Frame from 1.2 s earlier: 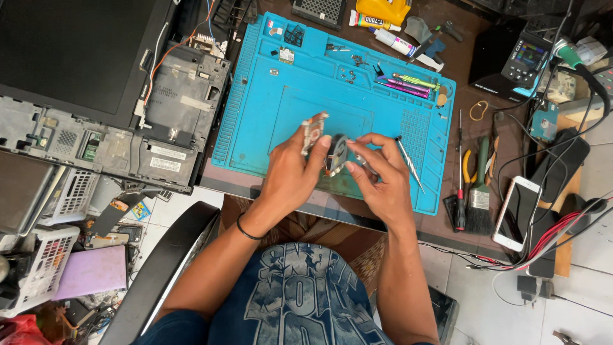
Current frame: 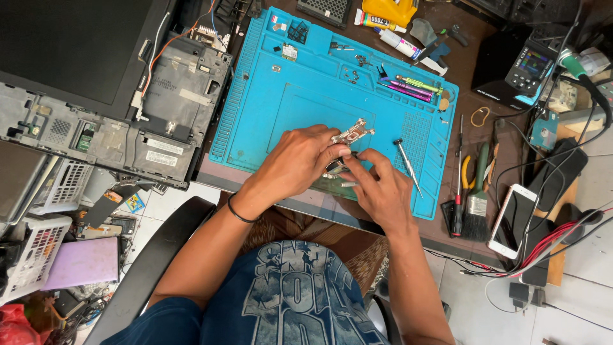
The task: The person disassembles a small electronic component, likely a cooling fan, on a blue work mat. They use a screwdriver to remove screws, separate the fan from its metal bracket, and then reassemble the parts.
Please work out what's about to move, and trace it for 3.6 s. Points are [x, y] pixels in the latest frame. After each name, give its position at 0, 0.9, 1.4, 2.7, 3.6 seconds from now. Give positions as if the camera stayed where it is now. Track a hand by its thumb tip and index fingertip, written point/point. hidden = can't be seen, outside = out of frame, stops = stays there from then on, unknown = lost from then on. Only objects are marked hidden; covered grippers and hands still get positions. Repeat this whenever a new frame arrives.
laptop cooling fan with heatsink bracket: [343, 153] [348, 154] [349, 155] [311, 148] [306, 152]
thin silver craft knife: [351, 184] [351, 180] [352, 177] [378, 166] [375, 168]
left hand: [346, 148]/[341, 147] [350, 152]/[346, 150] [350, 153]/[348, 150] [305, 156]/[300, 155] [318, 172]/[292, 142]
right hand: [355, 167]/[346, 155] [363, 170]/[348, 162] [357, 172]/[353, 161] [377, 178]/[381, 155] [351, 160]/[351, 153]

